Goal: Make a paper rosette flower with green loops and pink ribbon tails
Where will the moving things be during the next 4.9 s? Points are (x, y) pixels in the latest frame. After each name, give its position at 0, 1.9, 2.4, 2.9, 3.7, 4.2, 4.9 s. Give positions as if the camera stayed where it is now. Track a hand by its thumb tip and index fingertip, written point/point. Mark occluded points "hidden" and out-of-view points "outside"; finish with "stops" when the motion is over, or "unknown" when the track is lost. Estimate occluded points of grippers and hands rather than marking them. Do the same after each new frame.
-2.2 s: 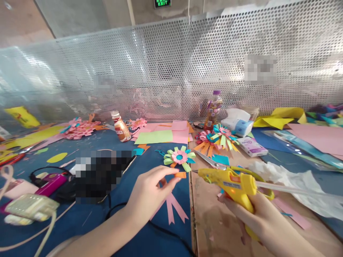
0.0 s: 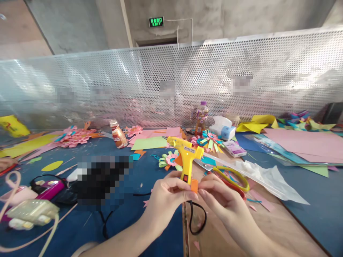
yellow hot glue gun: (186, 156) hidden hidden (84, 154) stops
small orange paper loop: (195, 186) (208, 197) (201, 191) (198, 187) (197, 186) (199, 182) (197, 180)
right hand: (200, 189)/(195, 191) (214, 199)/(214, 209) (206, 193)/(207, 203) (202, 188)/(202, 198) (200, 186)/(200, 196) (202, 183)/(199, 192) (202, 183)/(199, 188)

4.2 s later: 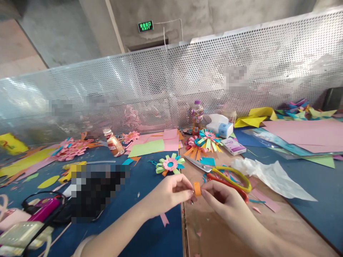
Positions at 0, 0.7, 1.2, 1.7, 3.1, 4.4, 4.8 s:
pink paper rosette with green loops: (170, 164) (170, 164) (171, 164) (177, 169) (184, 169) (187, 177) (187, 176)
left hand: (194, 194)/(194, 192) (195, 190)/(192, 191) (166, 159)/(163, 160) (174, 167)/(170, 168) (184, 174)/(181, 172) (188, 179)/(186, 179) (188, 177)/(187, 178)
right hand: (200, 189)/(197, 199) (199, 190)/(198, 195) (198, 189)/(201, 197) (196, 191)/(198, 196) (203, 185)/(203, 190) (203, 190)/(207, 194) (202, 189)/(207, 192)

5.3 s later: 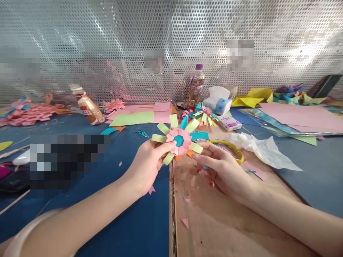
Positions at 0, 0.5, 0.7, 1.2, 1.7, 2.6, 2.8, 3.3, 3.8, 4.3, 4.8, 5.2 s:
small orange paper loop: (190, 153) (189, 153) (190, 154) (187, 153) (187, 154) (188, 152) (189, 152) (195, 154) (204, 157) (207, 162) (207, 158) (207, 156)
pink paper rosette with green loops: (178, 141) (178, 142) (178, 142) (177, 140) (180, 141) (178, 140) (179, 140) (192, 151) (204, 184) (206, 187) stops
left hand: (178, 142)/(181, 138) (179, 142)/(182, 139) (178, 143)/(181, 140) (178, 141)/(178, 139) (179, 143)/(181, 140) (178, 142)/(180, 139) (177, 142)/(179, 140) (184, 155)/(188, 149) (191, 185)/(207, 191) (190, 191)/(200, 193) (189, 193)/(200, 191) (189, 192)/(201, 188)
right hand: (195, 154)/(195, 148) (194, 156)/(194, 145) (194, 155)/(193, 144) (195, 156)/(192, 148) (192, 161)/(188, 148) (196, 156)/(192, 143) (197, 157)/(193, 143) (202, 156)/(196, 147) (212, 136)/(196, 145) (205, 156)/(202, 157) (203, 159)/(202, 157) (204, 161)/(205, 156)

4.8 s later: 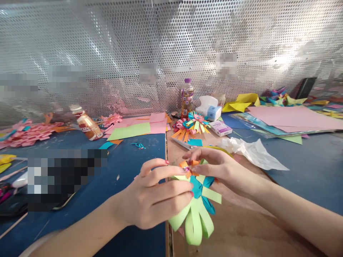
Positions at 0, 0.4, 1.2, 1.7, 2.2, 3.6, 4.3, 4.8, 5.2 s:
small orange paper loop: (195, 166) (195, 164) (197, 167) (197, 167) (196, 167) (200, 161) (199, 165) stops
pink paper rosette with green loops: (195, 193) (195, 193) (195, 192) (196, 193) (196, 192) (200, 186) (197, 189) stops
left hand: (178, 201)/(190, 198) (178, 200)/(191, 196) (178, 201)/(190, 201) (179, 201)/(191, 201) (180, 200)/(190, 201) (188, 193)/(194, 192) (184, 195)/(192, 196) (183, 195)/(190, 195) (185, 199)/(189, 200)
right hand: (192, 168)/(192, 165) (193, 169)/(195, 164) (197, 173)/(187, 155) (198, 175)/(186, 154) (198, 176)/(187, 154) (199, 169)/(191, 147) (202, 172)/(190, 150) (200, 173)/(189, 151) (195, 173)/(187, 152)

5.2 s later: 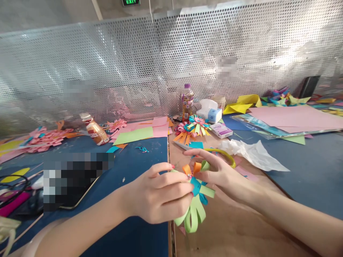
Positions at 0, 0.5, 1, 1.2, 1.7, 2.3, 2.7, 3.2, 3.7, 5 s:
small orange paper loop: (197, 168) (197, 169) (196, 169) (196, 168) (197, 165) (192, 193) (180, 177) (183, 180) (183, 183) (186, 186)
pink paper rosette with green loops: (195, 191) (195, 191) (194, 189) (193, 188) (191, 184) (185, 173) (171, 162) (176, 167) (177, 169) (179, 171)
left hand: (184, 199)/(189, 200) (184, 200)/(186, 201) (182, 198)/(188, 199) (182, 196)/(188, 197) (181, 185)/(192, 185) (173, 159)/(188, 168) (165, 157)/(165, 150) (172, 165)/(169, 152) (172, 170)/(169, 151) (174, 169)/(172, 151)
right hand: (194, 175)/(187, 155) (195, 177)/(187, 154) (196, 176)/(187, 154) (196, 175)/(187, 154) (197, 171)/(189, 151) (203, 187)/(189, 192) (197, 180)/(191, 150) (181, 168)/(178, 160) (180, 173)/(180, 166) (181, 176)/(180, 162)

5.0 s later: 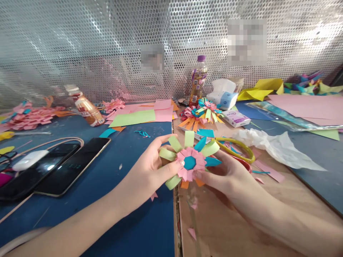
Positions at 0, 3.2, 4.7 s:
small orange paper loop: (199, 182) (208, 169) (154, 159)
pink paper rosette with green loops: (190, 163) (203, 149) (148, 147)
left hand: (186, 160)/(180, 137) (130, 116)/(129, 118) (129, 132)/(132, 133)
right hand: (194, 170)/(191, 151) (203, 160)/(203, 145) (157, 145)/(160, 146)

